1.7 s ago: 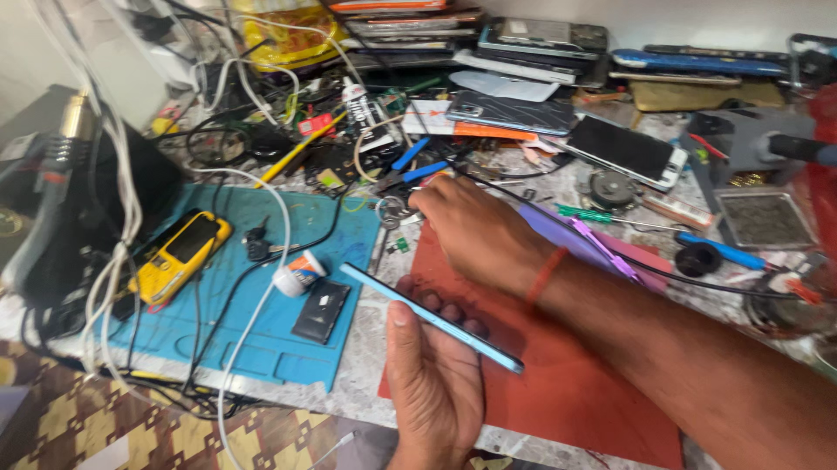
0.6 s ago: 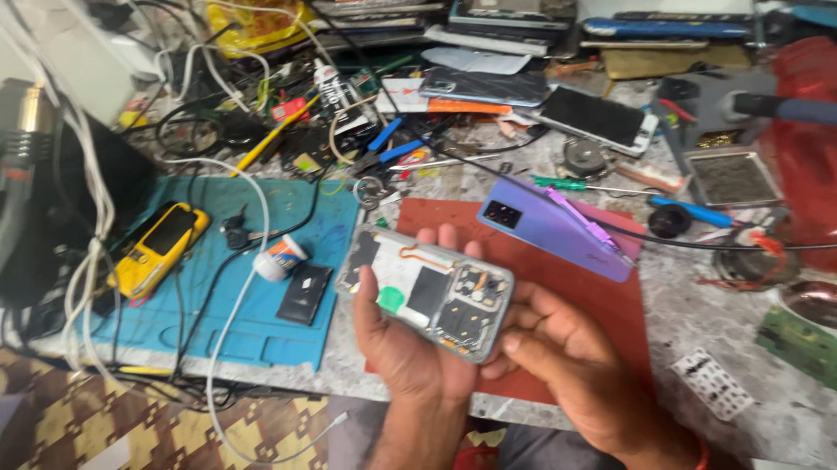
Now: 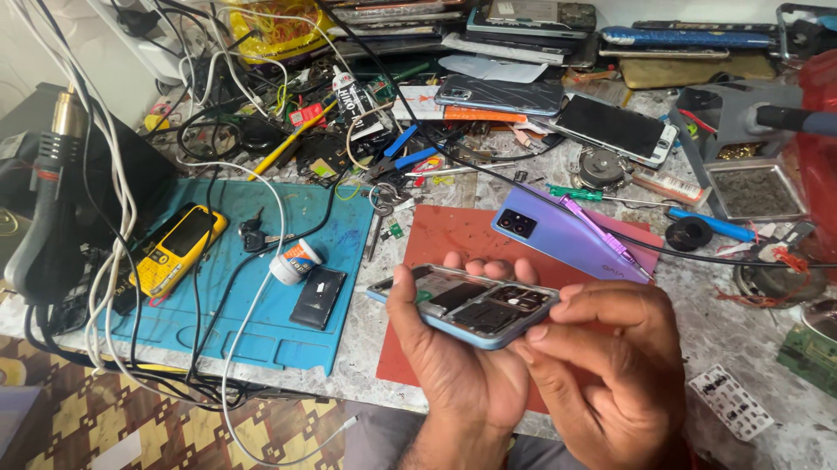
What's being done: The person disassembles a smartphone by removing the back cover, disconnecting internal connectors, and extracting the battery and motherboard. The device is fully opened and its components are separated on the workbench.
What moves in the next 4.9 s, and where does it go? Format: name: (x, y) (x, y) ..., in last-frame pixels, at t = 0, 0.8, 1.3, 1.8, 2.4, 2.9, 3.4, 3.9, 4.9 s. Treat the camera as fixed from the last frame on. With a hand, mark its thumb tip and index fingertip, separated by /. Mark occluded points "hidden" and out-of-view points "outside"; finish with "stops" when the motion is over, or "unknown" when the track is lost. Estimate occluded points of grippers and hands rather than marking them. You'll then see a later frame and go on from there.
opened smartphone body with battery: (460, 300) (466, 307) (467, 315) (459, 317) (448, 288) (447, 289) (448, 294) (445, 286) (371, 316)
light blue phone mid-frame: (460, 305) (466, 311) (467, 319) (459, 321) (448, 292) (447, 291) (448, 296) (445, 288) (371, 320)
small SIM card tray: hidden hidden hidden hidden hidden hidden hidden (541, 329) (525, 260)
black motherboard cover with graphite flap: (484, 316) (499, 321) (500, 326) (489, 329) (494, 311) (497, 308) (499, 314) (497, 302) (440, 338)
left hand: (394, 277)/(453, 270) (434, 270)/(459, 263) (432, 284)/(459, 274) (424, 292)/(450, 281) (437, 247)/(460, 252) (440, 250)/(455, 257) (453, 258)/(451, 261) (441, 240)/(456, 257) (302, 352)/(345, 267)
right hand: (516, 343)/(539, 325) (528, 329)/(553, 335) (531, 331)/(547, 336) (525, 332)/(538, 335) (538, 345)/(556, 330) (536, 329)/(546, 318) (537, 340)/(549, 325) (549, 341)/(560, 324) (547, 267)/(537, 250)

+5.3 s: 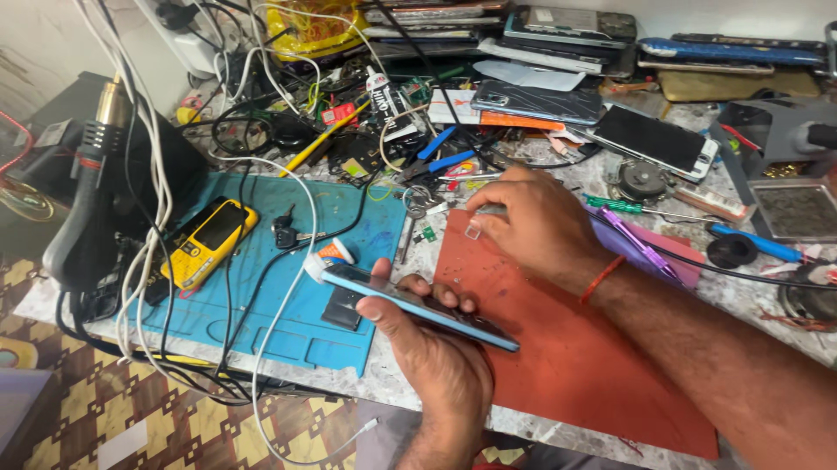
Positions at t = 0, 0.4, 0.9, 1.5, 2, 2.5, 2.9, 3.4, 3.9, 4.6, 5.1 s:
opened smartphone body with battery: (418, 305) (467, 269) (478, 269) (478, 266) (478, 268) (478, 270) (470, 277) (510, 280) (539, 288) (647, 365) (607, 319)
light blue phone mid-frame: (418, 308) (467, 264) (479, 263) (478, 259) (478, 260) (478, 263) (469, 269) (510, 280) (539, 288) (654, 358) (607, 313)
left hand: (360, 313)/(386, 262) (477, 264)/(460, 249) (474, 263)/(477, 241) (476, 253)/(469, 247) (486, 253)/(468, 238) (501, 261)/(460, 237) (514, 278)/(436, 236) (529, 283)/(464, 226) (623, 331)/(499, 239) (657, 388)/(582, 326) (576, 334)/(581, 251)
right hand: (473, 227)/(475, 206) (569, 332)/(543, 296) (562, 317)/(544, 288) (560, 316)/(556, 281) (561, 313)/(562, 291) (557, 317)/(567, 308) (559, 334)/(567, 343) (564, 288)/(592, 295) (596, 251)/(596, 256) (656, 259)/(621, 285) (690, 332)/(642, 300)

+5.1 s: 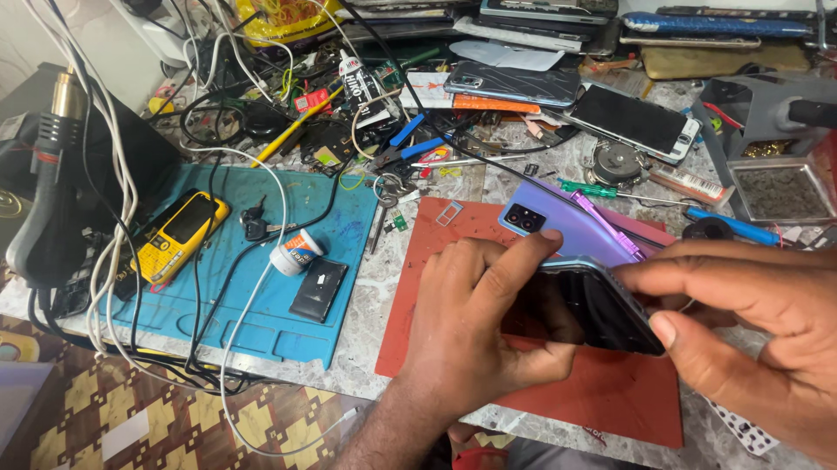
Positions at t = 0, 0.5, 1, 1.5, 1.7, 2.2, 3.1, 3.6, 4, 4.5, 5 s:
opened smartphone body with battery: (582, 307) (574, 311) (627, 341) (586, 351) (578, 344) (520, 303) (529, 265) (554, 267) (569, 270) (595, 273) (600, 293)
light blue phone mid-frame: (582, 300) (574, 305) (627, 327) (586, 344) (578, 337) (516, 293) (532, 259) (557, 263) (573, 264) (598, 262) (598, 279)
left hand: (552, 322)/(550, 239) (559, 337)/(548, 256) (589, 357)/(591, 291) (552, 358)/(488, 252) (545, 358)/(497, 274) (548, 348)/(499, 301) (573, 299)/(479, 209) (581, 308)/(505, 209) (589, 314)/(516, 211) (615, 320)/(554, 220) (620, 337)/(568, 213)
right hand: (665, 319)/(619, 286) (643, 301)/(641, 294) (691, 325)/(656, 329) (705, 389)/(665, 367) (666, 374)/(642, 352) (550, 306)/(585, 308) (601, 294)/(588, 264) (617, 306)/(607, 271) (633, 301)/(616, 276) (643, 267)/(648, 264) (597, 245)/(613, 239)

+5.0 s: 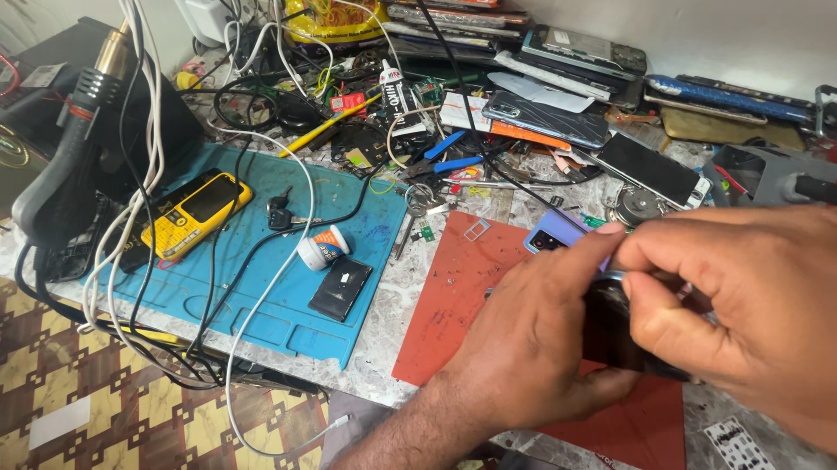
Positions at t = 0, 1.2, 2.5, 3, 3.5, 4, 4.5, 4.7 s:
opened smartphone body with battery: (612, 326) (567, 362) (563, 369) (576, 379) stops
light blue phone mid-frame: (612, 313) (567, 362) (564, 369) (576, 379) stops
black motherboard cover with graphite flap: hidden (517, 326) (519, 326) (528, 335) stops
left hand: (624, 371)/(595, 247) (505, 409)/(507, 296) (503, 304)/(489, 296) (510, 316)/(499, 298) (514, 339)/(502, 300) (516, 337)/(504, 301) (517, 337)/(504, 309) (519, 337)/(505, 313)
right hand: (614, 280)/(628, 278) (591, 418)/(582, 317) (551, 366)/(567, 324) (542, 336)/(531, 313) (534, 328)/(529, 320) (535, 328)/(531, 322) (526, 345)/(551, 332) (566, 353)/(579, 341)

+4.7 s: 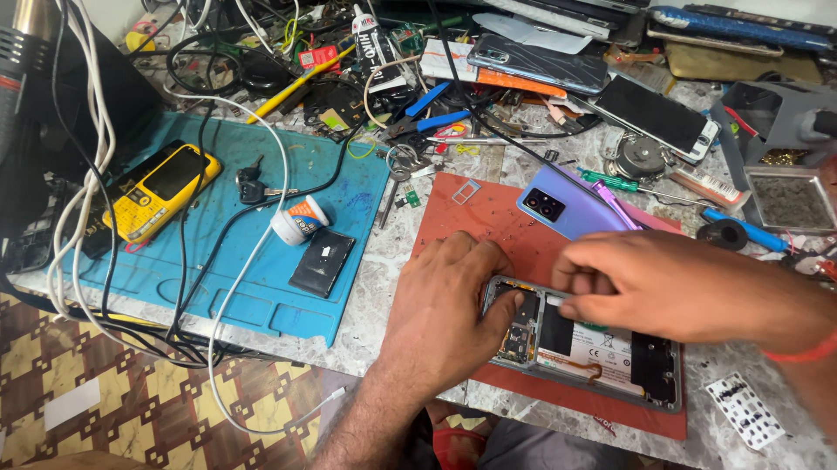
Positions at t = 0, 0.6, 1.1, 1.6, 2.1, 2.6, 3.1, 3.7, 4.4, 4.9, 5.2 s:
opened smartphone body with battery: (581, 342) (577, 340) (575, 334) (574, 336) (575, 336) (575, 336) (575, 336) (581, 328) (581, 307) stops
light blue phone mid-frame: (581, 342) (578, 340) (576, 334) (575, 337) (575, 351) (590, 356) (579, 350) (578, 398) (563, 391) (550, 388) (550, 388)
black motherboard cover with graphite flap: (527, 305) (529, 305) (526, 301) (523, 302) (520, 303) (520, 303) (520, 303) (513, 294) (514, 270) stops
left hand: (516, 301)/(500, 278) (512, 298)/(502, 275) (514, 296)/(499, 270) (514, 293)/(492, 258) (503, 298)/(491, 264) (484, 297)/(501, 277) (481, 322)/(499, 294) (448, 362)/(465, 354) (490, 352)/(481, 331) outside/(486, 322) (529, 401)/(487, 286)
right hand: (565, 314)/(578, 301) (631, 322)/(637, 314) (632, 315)/(639, 297) (632, 314)/(623, 295) (625, 338)/(626, 329) (660, 303)/(624, 314) (637, 357)/(624, 326) (611, 361)/(595, 315) (598, 331)/(566, 275) (557, 299)/(536, 280) (554, 293)/(546, 278)

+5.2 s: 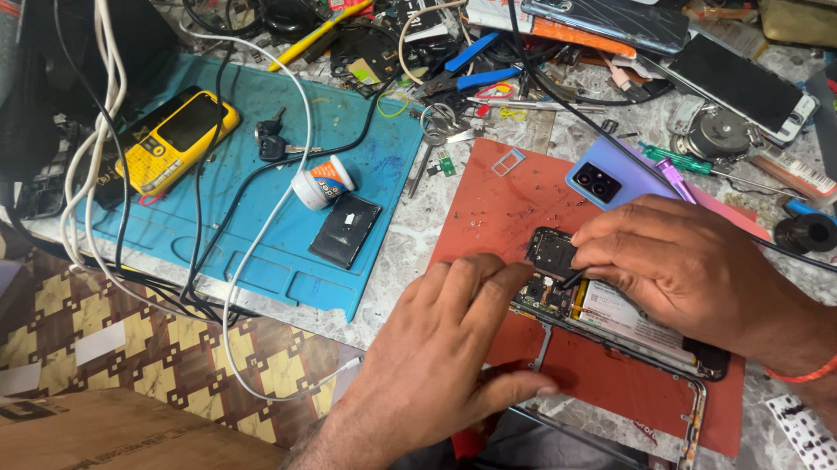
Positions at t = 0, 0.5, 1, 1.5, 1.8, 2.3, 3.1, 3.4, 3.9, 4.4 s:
opened smartphone body with battery: (619, 303) (618, 306) (610, 303) (602, 306) (602, 306) (606, 301) (595, 297) (593, 299) (592, 303) (586, 303)
black motherboard cover with graphite flap: (556, 255) (572, 272) (569, 272) (560, 267) (559, 268) (557, 266) (550, 255) (547, 254) (552, 259) (548, 269)
left hand: (556, 394)/(520, 268) (551, 297)/(596, 249) (584, 267)/(582, 259) (563, 254)/(568, 248) (567, 252)/(571, 244) (566, 253)/(569, 245) (483, 280)/(564, 249) (476, 287)/(556, 264) (488, 286)/(566, 270) (477, 282)/(552, 262)
right hand: (590, 280)/(583, 263) (623, 292)/(617, 245) (627, 277)/(632, 248) (622, 285)/(594, 268) (611, 290)/(586, 269) (621, 291)/(592, 270) (604, 354)/(586, 259) (610, 333)/(580, 293) stops

